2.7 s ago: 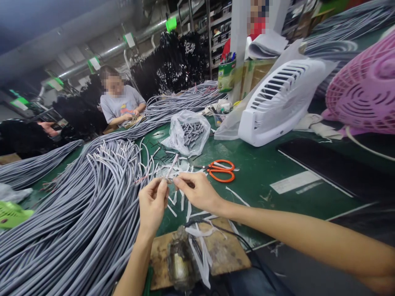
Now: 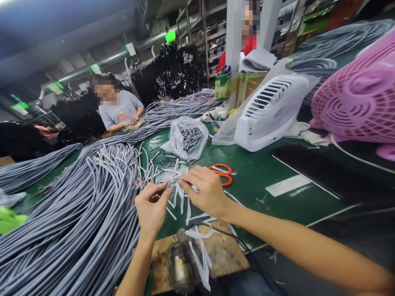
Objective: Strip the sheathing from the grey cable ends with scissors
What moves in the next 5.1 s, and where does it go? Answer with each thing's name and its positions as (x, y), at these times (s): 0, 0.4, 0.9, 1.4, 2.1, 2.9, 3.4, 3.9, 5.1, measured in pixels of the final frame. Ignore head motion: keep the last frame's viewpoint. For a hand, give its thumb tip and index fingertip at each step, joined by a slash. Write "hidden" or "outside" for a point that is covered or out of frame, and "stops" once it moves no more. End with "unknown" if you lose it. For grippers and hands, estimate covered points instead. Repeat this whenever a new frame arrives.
grey cable: (165, 188) (167, 189) (166, 191) (168, 191) (171, 191) (177, 186) (174, 187) (171, 188) (174, 187)
thin metal blade tool: (190, 186) (191, 184) (192, 184) (191, 185) (191, 184) (196, 176) (191, 173) (193, 175) (200, 171)
left hand: (171, 187)/(170, 185) (172, 188)/(173, 185) (172, 189)/(173, 186) (173, 189)/(174, 186) (175, 190)/(177, 189) (172, 194)/(183, 193) (176, 193)/(160, 198) (173, 194)/(157, 198) (172, 191)/(176, 185)
right hand: (179, 180)/(180, 184) (178, 180)/(182, 191) (182, 181)/(183, 188) (178, 182)/(186, 195) (177, 182)/(187, 197) (182, 172)/(186, 185) (181, 187)/(173, 164) (174, 190)/(172, 173) (182, 179)/(187, 165)

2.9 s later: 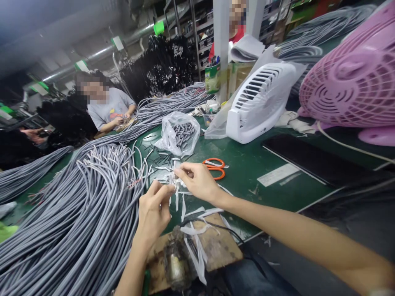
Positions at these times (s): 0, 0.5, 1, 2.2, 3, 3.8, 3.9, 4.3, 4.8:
grey cable: (169, 185) (164, 186) (162, 188) (165, 187) (165, 188) (165, 188) (165, 187) (158, 191) (160, 192)
thin metal blade tool: (188, 173) (181, 170) (183, 173) (191, 168) (186, 174) (186, 160) (186, 167) (187, 184) hidden
left hand: (164, 193)/(176, 191) (167, 192)/(152, 199) (163, 194)/(148, 199) (164, 191)/(168, 184) (167, 192)/(159, 186) (167, 194)/(161, 194) (166, 193)/(158, 186) (155, 194)/(154, 190) (159, 193)/(160, 189)
right hand: (173, 171)/(178, 183) (170, 186)/(163, 163) (164, 190)/(162, 172) (173, 178)/(177, 163) (168, 190)/(162, 166) (175, 169)/(179, 162) (176, 169)/(179, 163) (168, 183)/(174, 189) (173, 182)/(177, 184)

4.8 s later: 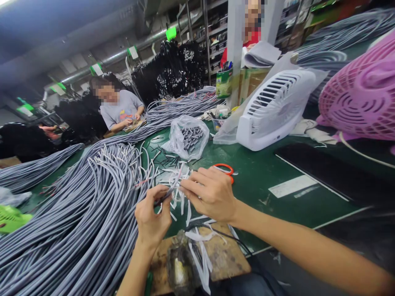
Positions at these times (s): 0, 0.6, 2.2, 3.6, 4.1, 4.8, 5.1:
grey cable: (167, 193) (169, 193) (170, 196) (156, 186) (156, 187) (174, 191) (156, 194)
thin metal blade tool: hidden hidden hidden (187, 199) (183, 187) (195, 171) (197, 169)
left hand: (167, 194)/(168, 191) (168, 195)/(167, 190) (181, 203)/(171, 218) (162, 186)/(160, 179) (160, 185)/(161, 191) (173, 189)/(181, 189) (149, 183)/(154, 187)
right hand: (181, 184)/(185, 187) (183, 185)/(186, 189) (196, 144)/(192, 151) (175, 198)/(167, 193) (172, 189)/(172, 197) (179, 171)/(181, 181) (185, 166)/(187, 176)

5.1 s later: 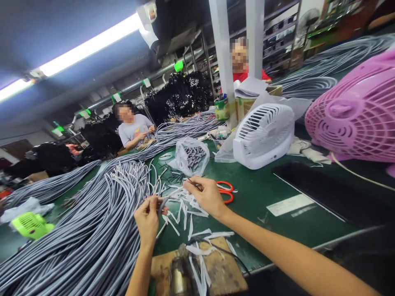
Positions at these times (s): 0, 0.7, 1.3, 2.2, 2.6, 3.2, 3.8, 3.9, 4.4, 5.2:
grey cable: (162, 206) (170, 197) (177, 198) (177, 205) (171, 202) (173, 203) (174, 204) (180, 209) (181, 211) (181, 207)
thin metal blade tool: (195, 185) (182, 183) (193, 182) (193, 194) (188, 194) (193, 192) (193, 198) (194, 192) (194, 190) (194, 194)
left hand: (156, 195)/(160, 200) (166, 188)/(168, 193) (186, 204)/(180, 186) (179, 201)/(186, 201) (175, 198)/(179, 198) (175, 198)/(177, 196) (178, 199)/(180, 201) (185, 202)/(188, 205) (186, 209)/(190, 211) (187, 205)/(185, 218)
right hand: (184, 182)/(187, 191) (174, 186)/(175, 192) (182, 184)/(185, 190) (181, 193)/(191, 200) (178, 193)/(188, 205) (178, 191)/(187, 201) (182, 192)/(189, 206) (187, 181)/(192, 197) (183, 205)/(189, 206) (184, 196)/(185, 201)

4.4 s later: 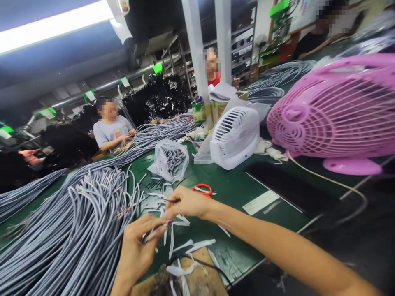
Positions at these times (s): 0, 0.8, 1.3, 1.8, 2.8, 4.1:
orange-handled scissors: (201, 191) (201, 191) (201, 191) (201, 191) (195, 196) (167, 207)
grey cable: (157, 229) (158, 224) (140, 211) (152, 216) (143, 205) (139, 225)
thin metal blade tool: (172, 201) (172, 206) (170, 194) (174, 193) (180, 191) hidden
left hand: (163, 225)/(168, 227) (164, 219)/(164, 235) (143, 207)/(144, 195) (155, 216)/(159, 219) (146, 208)/(148, 197) (141, 228)/(143, 243)
right hand: (160, 220)/(167, 221) (161, 210)/(163, 216) (159, 202)/(158, 201) (162, 210)/(169, 222) (197, 197)/(191, 191) (152, 219)/(172, 208)

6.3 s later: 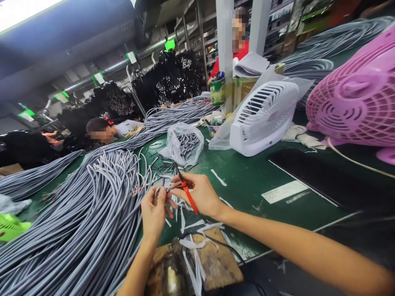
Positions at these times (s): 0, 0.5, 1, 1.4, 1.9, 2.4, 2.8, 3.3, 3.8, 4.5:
orange-handled scissors: (186, 188) (185, 189) (188, 180) (181, 191) (185, 190) (180, 202) (179, 203) (182, 204) (191, 187) (200, 181)
grey cable: (160, 193) (155, 199) (161, 193) (155, 192) (148, 190) (148, 198) (154, 203) (158, 202) (164, 200) (162, 222)
left hand: (168, 186)/(167, 192) (151, 182)/(154, 191) (166, 191)/(160, 195) (160, 192)/(158, 183) (152, 190)/(149, 180) (150, 195)/(151, 204) (154, 204)/(165, 208) (155, 207)/(170, 207) (168, 199)/(164, 183) (134, 235)/(139, 236)
right hand: (168, 192)/(171, 185) (167, 196)/(175, 189) (169, 190)/(176, 182) (169, 196)/(177, 197) (171, 191)/(185, 194) (168, 205)/(185, 206) (168, 203)/(180, 205) (182, 202)/(182, 203) (171, 205)/(179, 188) (177, 195)/(192, 184)

